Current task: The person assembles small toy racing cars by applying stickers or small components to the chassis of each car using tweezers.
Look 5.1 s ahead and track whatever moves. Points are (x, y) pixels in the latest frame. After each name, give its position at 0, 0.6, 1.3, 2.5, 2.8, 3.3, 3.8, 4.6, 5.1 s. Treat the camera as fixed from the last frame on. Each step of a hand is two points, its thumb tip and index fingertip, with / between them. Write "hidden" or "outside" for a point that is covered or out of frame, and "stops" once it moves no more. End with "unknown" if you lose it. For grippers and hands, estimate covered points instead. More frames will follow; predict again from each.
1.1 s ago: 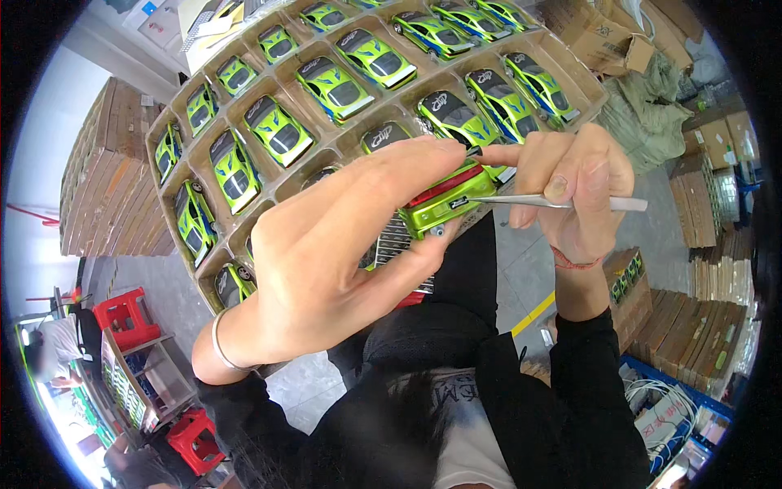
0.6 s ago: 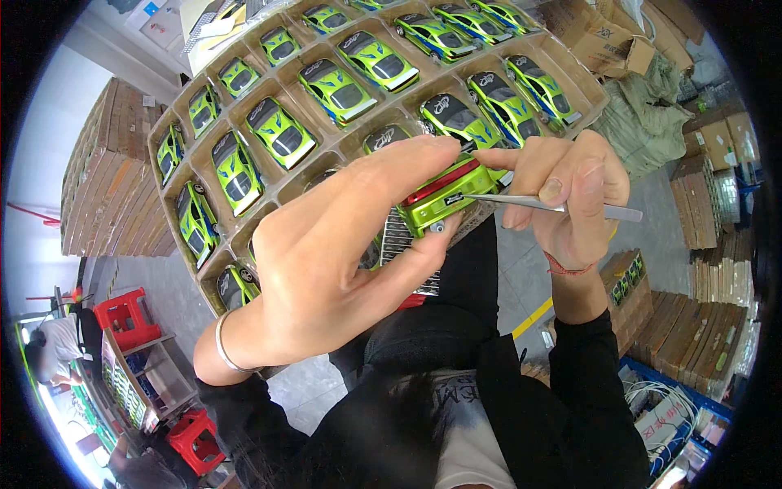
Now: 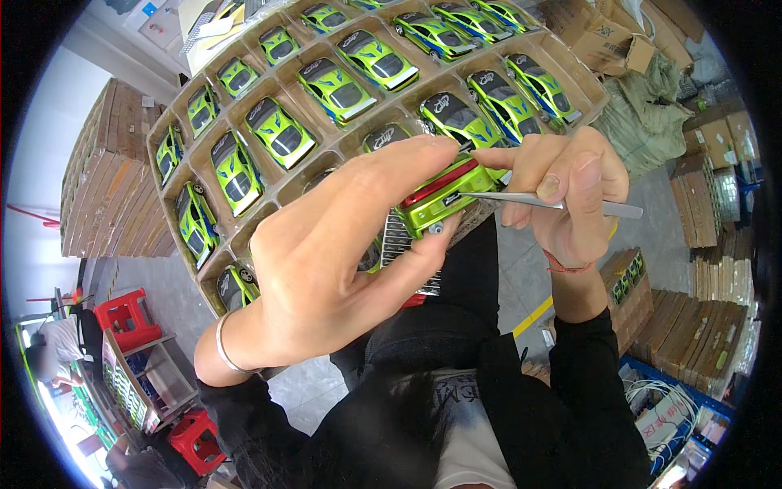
green toy racing car: (441, 192) (446, 189) (456, 185) (428, 178) (438, 173) (482, 173) hidden hidden hidden
metal tweezers: (551, 203) (555, 203) (557, 203) (558, 200) (607, 197) (611, 216) (625, 244) (565, 226) (567, 229)
sheet of small black stickers: (403, 253) (403, 253) (403, 253) (403, 253) (403, 253) (403, 253) (403, 253) (440, 214) (440, 216)
left hand: (430, 224)/(439, 147) (435, 228)/(433, 177) (439, 230)/(433, 191) (426, 216)/(416, 188) (433, 218)/(437, 196) (494, 211)/(488, 209) (605, 82)/(610, 74) (425, 245)/(457, 219) (419, 223)/(452, 198)
right hand: (594, 164)/(551, 190) (602, 163)/(553, 192) (594, 165)/(557, 196) (596, 161)/(555, 191) (646, 171)/(613, 195) (637, 194)/(612, 211) (645, 226)/(626, 237) (610, 210)/(561, 213) (603, 208)/(561, 218)

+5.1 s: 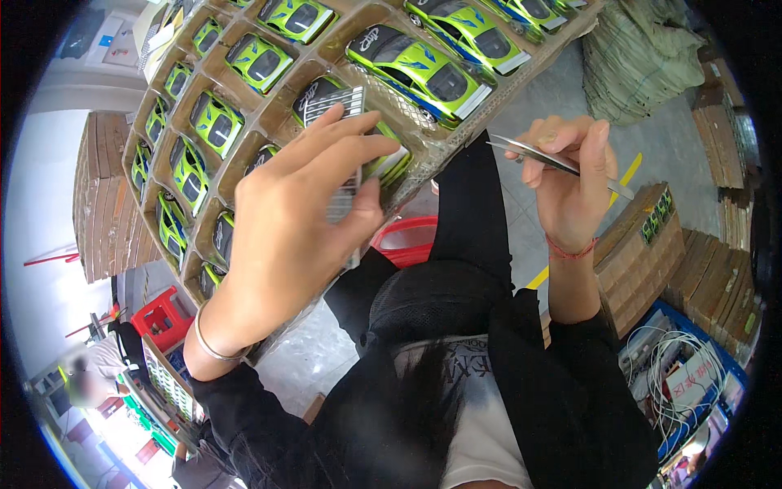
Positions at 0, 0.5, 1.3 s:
metal tweezers: (560, 164) (554, 157) (449, 76)
sheet of small black stickers: (342, 177) (328, 169) (118, 67)
left hand: (349, 185)/(382, 146) (363, 169)/(369, 116) (106, 73)/(106, 65)
right hand: (609, 132)/(548, 150) (597, 123)/(541, 142) (408, 70)/(401, 56)

